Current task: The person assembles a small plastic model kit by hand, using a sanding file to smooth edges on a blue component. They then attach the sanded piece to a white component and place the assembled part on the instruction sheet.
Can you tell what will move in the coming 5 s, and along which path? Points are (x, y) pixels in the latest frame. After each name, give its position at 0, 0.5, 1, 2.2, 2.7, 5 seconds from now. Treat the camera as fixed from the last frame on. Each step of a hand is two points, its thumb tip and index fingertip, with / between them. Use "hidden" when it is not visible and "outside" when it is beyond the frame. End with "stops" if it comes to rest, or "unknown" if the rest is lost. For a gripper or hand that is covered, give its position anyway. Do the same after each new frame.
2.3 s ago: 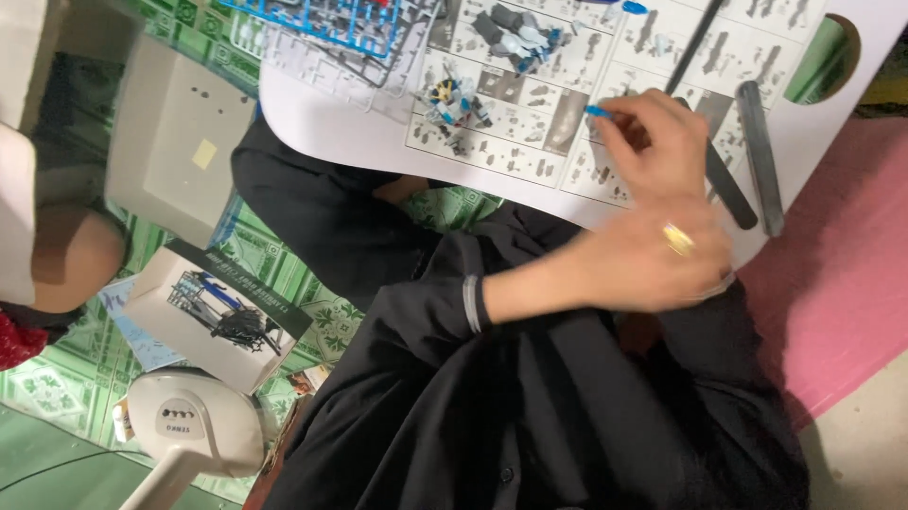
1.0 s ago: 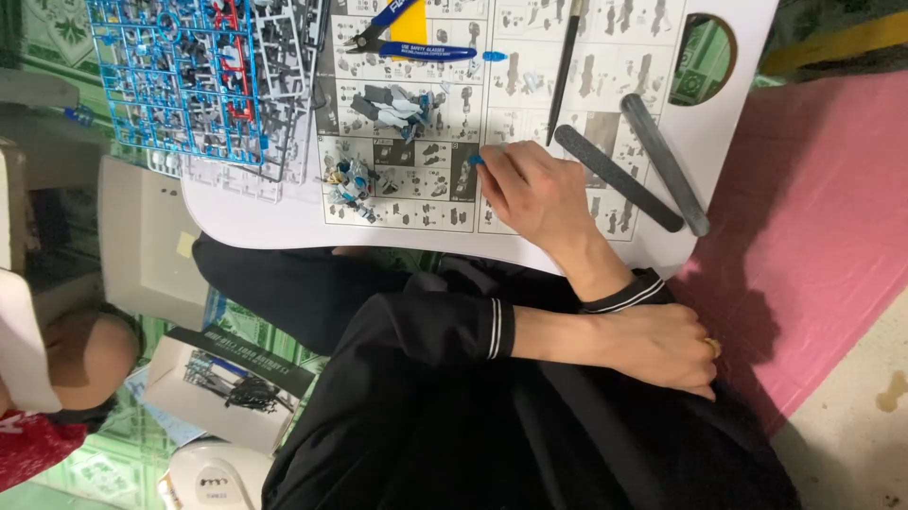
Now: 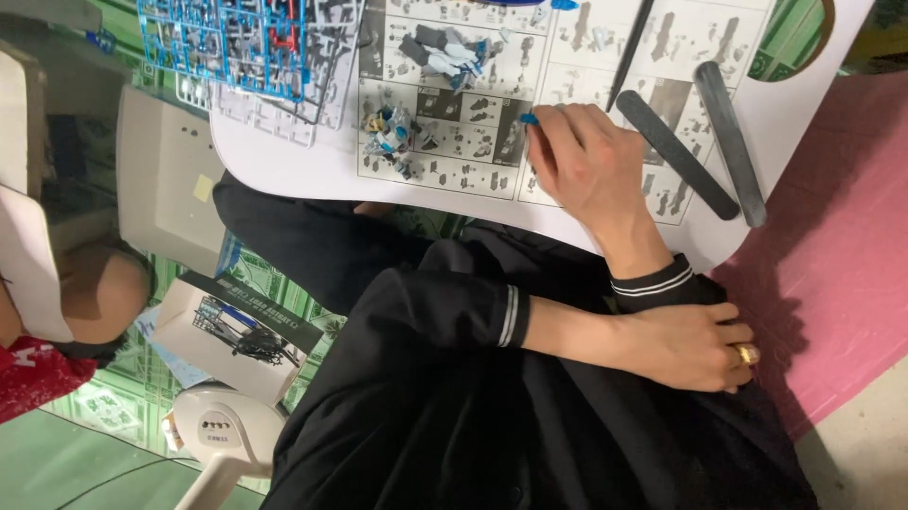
small blue plastic model part: (528, 118) (526, 121) (638, 108) (595, 64) (618, 43) hidden
left hand: (738, 384)/(726, 362) (724, 362)/(710, 365) (599, 238)/(603, 223) (546, 150)/(542, 133) (522, 44)/(543, 17) (506, 268)/(531, 250)
right hand: (535, 120)/(538, 120) (534, 123)/(536, 123) (642, 121)/(640, 117) (606, 64)/(607, 55) (629, 38)/(628, 35) unknown

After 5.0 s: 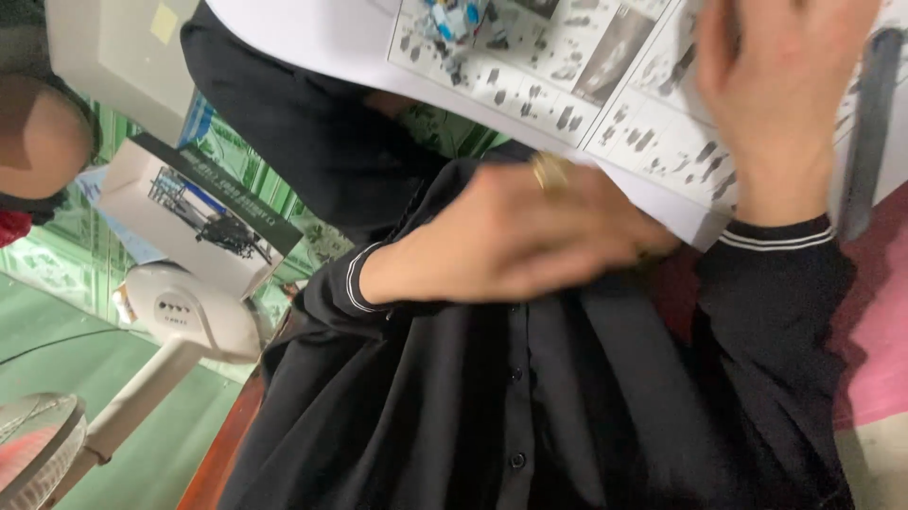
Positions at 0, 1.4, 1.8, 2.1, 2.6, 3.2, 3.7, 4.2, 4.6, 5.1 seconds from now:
small blue plastic model part: hidden (600, 99) (684, 88) (700, 78) (694, 58) (688, 72) (680, 56) (680, 52) (689, 62) (690, 68)
small white plastic model part: hidden hidden (757, 89) (738, 80) (715, 67) (698, 82) (727, 61) (744, 61) (734, 59) (733, 73)
left hand: (617, 259)/(656, 243) (603, 120)/(618, 82) (686, 112)/(702, 71) (704, 104)/(726, 55) (701, 82)/(717, 36) (690, 94)/(710, 44) (681, 75)/(704, 31) (680, 62)/(696, 34) (687, 85)/(710, 30) (688, 79)/(709, 43)

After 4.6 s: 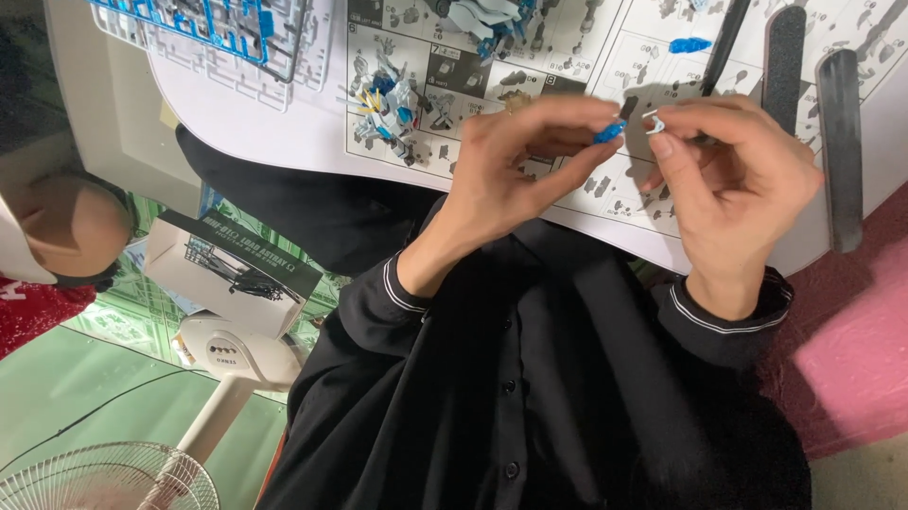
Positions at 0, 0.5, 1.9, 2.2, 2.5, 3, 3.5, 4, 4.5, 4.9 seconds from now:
small blue plastic model part: (610, 132) (610, 139) (612, 143) (616, 148) (614, 151) (618, 158) (626, 168) (622, 164) (617, 172) (615, 169)
small white plastic model part: (654, 123) (655, 138) (652, 129) (646, 138) (645, 140) (644, 142) (641, 152) (635, 153) stops
left hand: (610, 157)/(615, 113) (607, 154)/(615, 126) (606, 157)/(617, 132) (608, 164)/(620, 139) (608, 172)/(621, 145) (611, 180)/(617, 149) (613, 190)/(622, 163) (610, 187)/(618, 161) (604, 191)/(619, 160) (602, 191)/(611, 161)
right hand: (651, 125)/(661, 119) (652, 134)/(658, 127) (651, 133)/(668, 128) (646, 140)/(659, 130) (651, 141)/(647, 131) (647, 147)/(643, 123) (627, 159)/(637, 145) (623, 163)/(631, 142) stops

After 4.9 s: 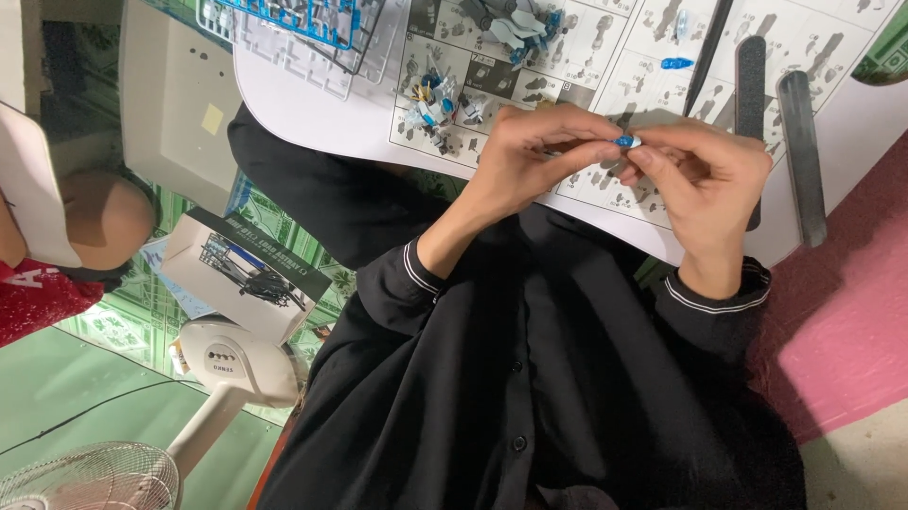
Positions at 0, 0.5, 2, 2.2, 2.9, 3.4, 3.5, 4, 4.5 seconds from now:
small blue plastic model part: (624, 140) (624, 142) (623, 138) (629, 138) (636, 146) (634, 144) (642, 156) (648, 225) (637, 244)
small white plastic model part: (636, 142) (635, 144) (637, 139) (637, 140) (641, 149) (641, 147) (652, 158) (676, 215) (673, 226)
left hand: (613, 160)/(621, 132) (613, 161)/(621, 135) (615, 152)/(621, 138) (619, 154)/(630, 138) (620, 160)/(632, 137) (625, 161)/(631, 137) (630, 180)/(638, 149) (631, 249)/(636, 221) (622, 261)/(624, 241)
right hand: (631, 145)/(632, 133) (626, 146)/(632, 128) (630, 137)/(637, 123) (634, 136)/(638, 128) (634, 146)/(638, 137) (638, 146)/(645, 131) (642, 156)/(651, 141) (666, 221)/(662, 191) (660, 232)/(661, 202)

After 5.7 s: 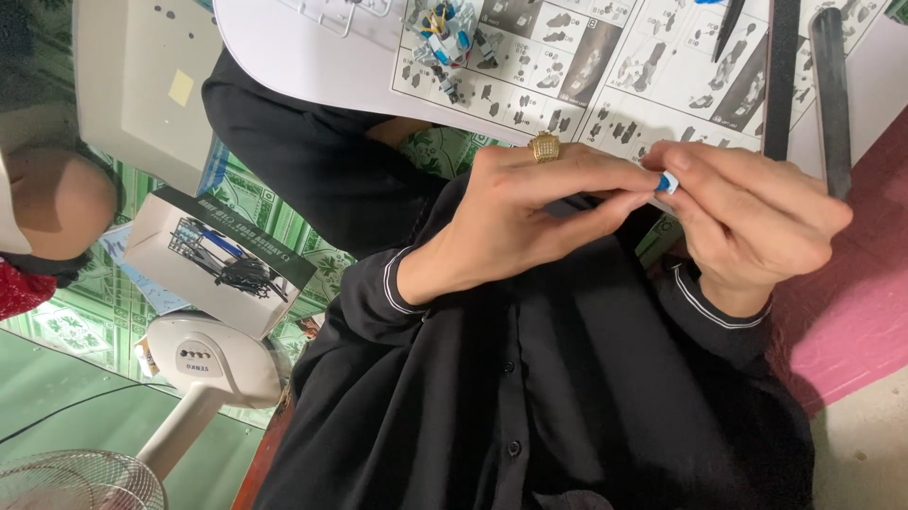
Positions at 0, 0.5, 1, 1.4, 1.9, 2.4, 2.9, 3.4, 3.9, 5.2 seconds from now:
small blue plastic model part: (663, 184) (660, 193) (651, 193) (645, 196) (649, 202) (654, 216) (656, 254) hidden hidden hidden
small white plastic model part: (671, 181) (668, 199) (658, 200) (649, 201) (654, 209) (658, 224) (663, 232) (824, 140) (747, 127) (751, 90)
left hand: (640, 201)/(650, 178) (640, 215)/(649, 186) (633, 212)/(642, 185) (624, 212)/(637, 189) (623, 214)/(639, 193) (622, 239)/(637, 224) (638, 273)/(642, 266) (333, 92)/(341, 75) outside (307, 6)/outside
right hand: (655, 176)/(673, 152) (651, 185)/(671, 175) (646, 185)/(666, 181) (638, 182)/(654, 180) (646, 195)/(655, 190) (645, 228)/(670, 216) (652, 234)/(670, 223) (812, 142)/(826, 125) (750, 130)/(754, 112) (751, 103)/(756, 84)

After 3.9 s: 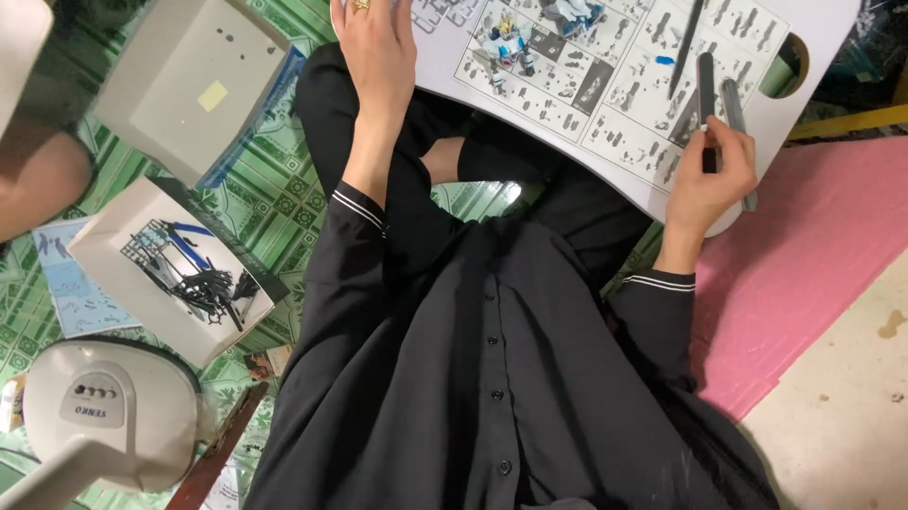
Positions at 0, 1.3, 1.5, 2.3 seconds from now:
small white plastic model part: (704, 127) (701, 109) (698, 116) (710, 114)
left hand: outside (418, 3)/(420, 3) (422, 1)/outside (424, 17)/(428, 8)

